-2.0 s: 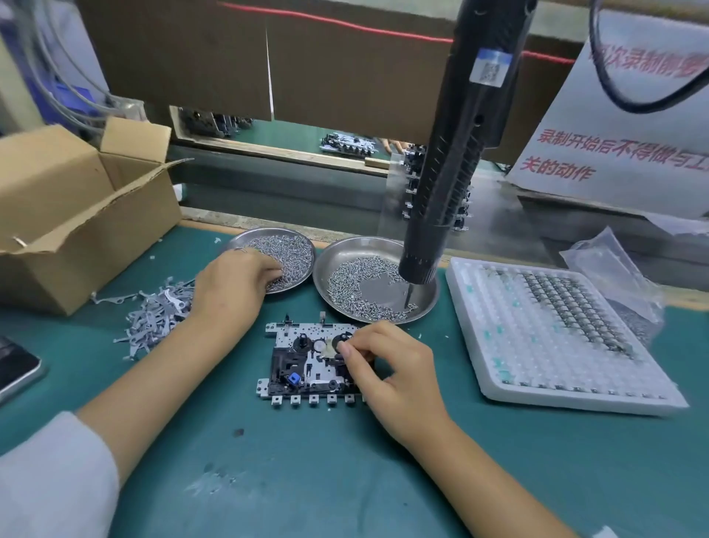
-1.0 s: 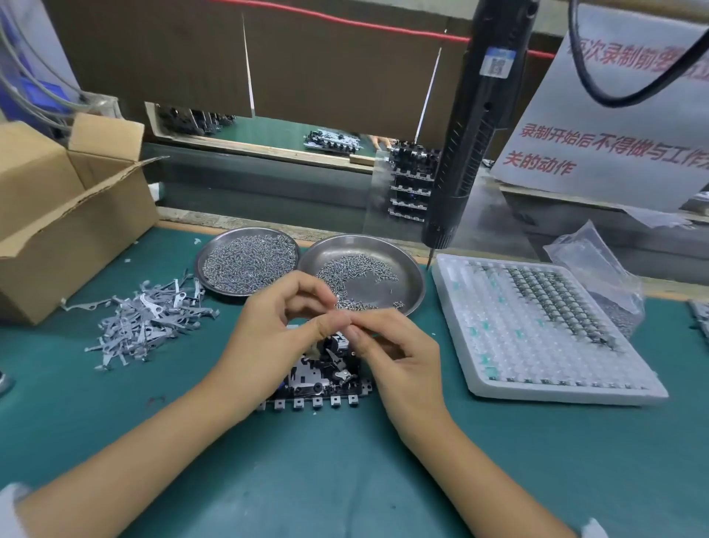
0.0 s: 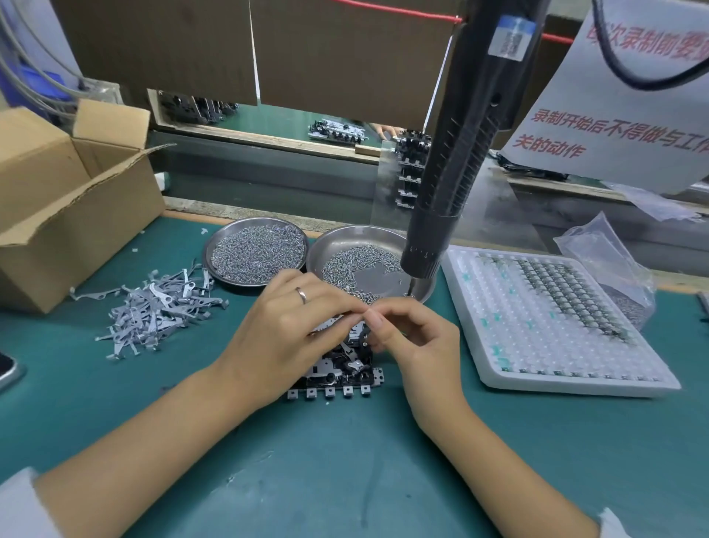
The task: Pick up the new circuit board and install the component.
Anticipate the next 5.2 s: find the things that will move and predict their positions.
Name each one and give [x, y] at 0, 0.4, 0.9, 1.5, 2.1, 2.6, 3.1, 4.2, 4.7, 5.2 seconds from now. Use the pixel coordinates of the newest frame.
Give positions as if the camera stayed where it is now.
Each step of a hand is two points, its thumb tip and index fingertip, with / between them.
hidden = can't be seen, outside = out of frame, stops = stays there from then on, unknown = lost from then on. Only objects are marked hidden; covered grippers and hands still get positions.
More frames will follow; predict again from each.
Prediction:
left hand: [361, 312]/[363, 307] [361, 302]/[357, 302] [325, 269]/[323, 269] [268, 250]/[271, 244] [355, 309]/[363, 305] [318, 265]/[322, 257] [332, 282]/[336, 268] [338, 287]/[330, 260] [341, 290]/[339, 261] [340, 296]/[342, 263]
right hand: [362, 314]/[364, 317] [367, 313]/[364, 317] [369, 313]/[362, 324] [362, 313]/[362, 324] [365, 314]/[349, 319] [363, 296]/[360, 293] [369, 282]/[361, 269] [341, 286]/[340, 262] [344, 287]/[340, 261] [347, 292]/[336, 272]

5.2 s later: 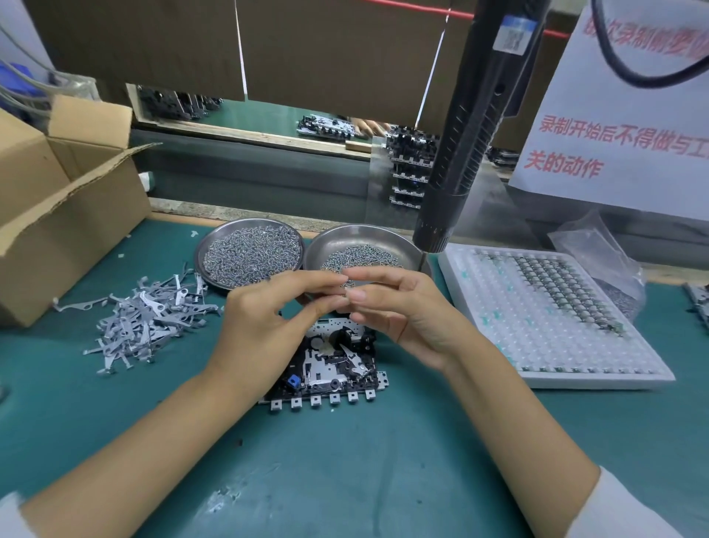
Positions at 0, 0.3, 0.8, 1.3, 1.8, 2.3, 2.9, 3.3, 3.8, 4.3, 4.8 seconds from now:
small green and silver component: hidden hidden hidden hidden [530, 274] [531, 272] [368, 318] [371, 318] [372, 318] [371, 318] [360, 319]
left hand: [344, 301]/[345, 267] [350, 303]/[355, 266] [323, 274]/[334, 256] [330, 281]/[330, 262] [330, 282]/[330, 263] [334, 288]/[335, 264] [356, 311]/[362, 292] [365, 321]/[371, 303] [366, 326]/[373, 310] [367, 327]/[378, 304] [367, 329]/[372, 294]
right hand: [351, 297]/[337, 275] [350, 298]/[332, 278] [388, 287]/[365, 297] [545, 280]/[523, 271] [553, 277]/[531, 276] [554, 272]/[538, 280] [373, 331]/[373, 319] [371, 332]/[372, 311] [369, 330]/[368, 306] [370, 325]/[367, 305] [365, 328]/[359, 312]

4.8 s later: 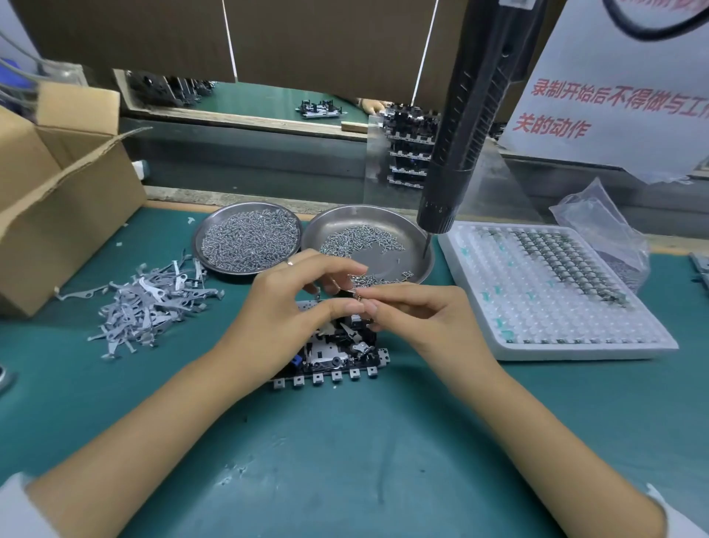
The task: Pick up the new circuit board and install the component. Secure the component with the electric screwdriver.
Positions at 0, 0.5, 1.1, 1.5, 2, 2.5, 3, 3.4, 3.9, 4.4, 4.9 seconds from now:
black electric screwdriver: [476, 80] [476, 80] [476, 80] [476, 80] [476, 80] [472, 83] [428, 157] [425, 162] [427, 162] [430, 160] [461, 147]
small green and silver component: [358, 296] [322, 341] [316, 354] stops
left hand: [365, 305]/[370, 271] [291, 296]/[308, 289] [315, 344]/[326, 326] [324, 369]/[330, 329] [331, 370]/[334, 348] [336, 373]/[336, 345] [330, 371]/[330, 346] [329, 369]/[329, 347] [329, 371]/[326, 350] [328, 372]/[328, 349] [328, 370]/[335, 344]
right hand: [364, 305]/[357, 290] [327, 355]/[319, 345] [328, 364]/[315, 358] [330, 361]/[320, 351] [422, 251]/[446, 210] [407, 98]/[452, 70] [340, 198]/[365, 204] [334, 207]/[359, 213] [327, 209]/[356, 212] [327, 213]/[356, 213] [357, 199]/[376, 185]

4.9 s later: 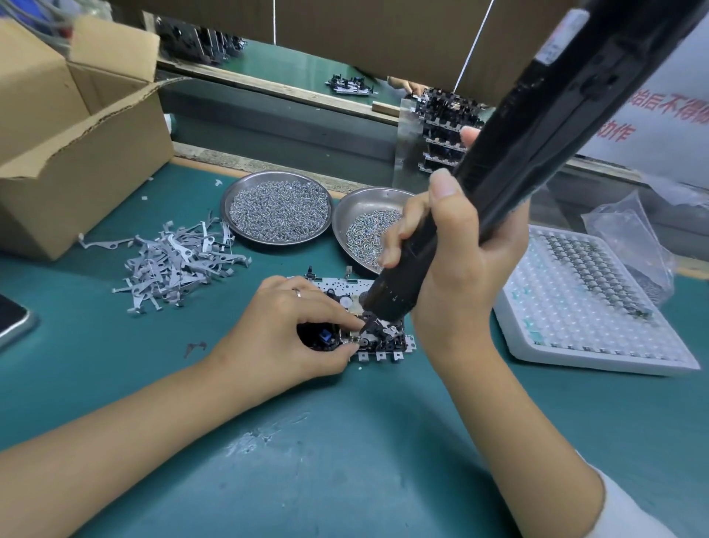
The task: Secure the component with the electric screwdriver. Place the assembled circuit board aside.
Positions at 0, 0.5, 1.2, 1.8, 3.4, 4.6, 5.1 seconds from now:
black and silver mechanism board: [349, 319] [349, 319] [349, 319] [352, 320] outside hidden hidden
black electric screwdriver: [521, 139] [491, 144] [554, 79] stops
left hand: [359, 350]/[367, 326] [360, 350]/[365, 328] [353, 344]/[340, 325] [351, 342]/[313, 341] [373, 331]/[364, 311] unknown
right hand: [435, 175]/[453, 164] [404, 181]/[427, 192] [391, 298]/[384, 292] [389, 306]/[382, 298] outside [372, 286]/[360, 289] unknown

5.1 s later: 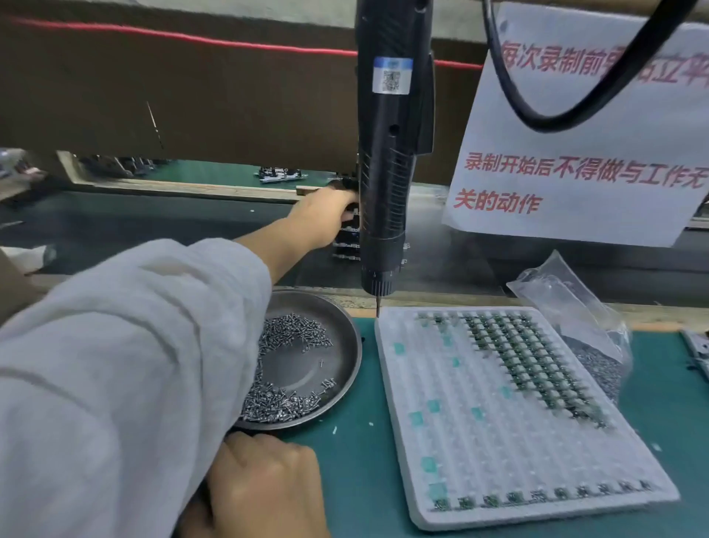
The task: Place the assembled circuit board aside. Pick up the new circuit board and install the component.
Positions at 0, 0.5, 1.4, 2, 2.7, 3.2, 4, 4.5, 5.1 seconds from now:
black and silver mechanism board: hidden [304, 193] outside [185, 506] stops
gray plastic lever: hidden hidden hidden hidden hidden outside [187, 517] [182, 527] [182, 530]

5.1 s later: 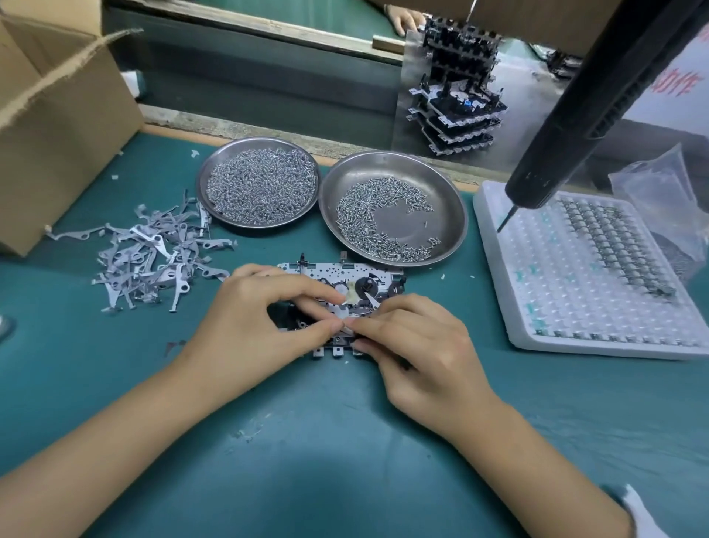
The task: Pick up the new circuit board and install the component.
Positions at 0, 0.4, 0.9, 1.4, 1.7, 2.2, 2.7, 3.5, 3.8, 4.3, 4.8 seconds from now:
left hand: [348, 320]/[352, 296] [355, 324]/[359, 300] [344, 324]/[352, 295] [348, 325]/[353, 287] [348, 327]/[352, 287] [344, 325]/[344, 304] [348, 324]/[350, 290] [348, 329]/[351, 300] [301, 232]/[308, 221] [277, 201]/[276, 196] [288, 205]/[289, 192]
right hand: [362, 326]/[351, 313] [374, 327]/[352, 315] [383, 320]/[359, 323] [385, 329]/[360, 327] [368, 330]/[364, 326] [378, 337]/[364, 324] [367, 322]/[359, 321] [384, 300]/[373, 308] [394, 290]/[382, 294] [389, 286]/[379, 295] [379, 273]/[365, 252]

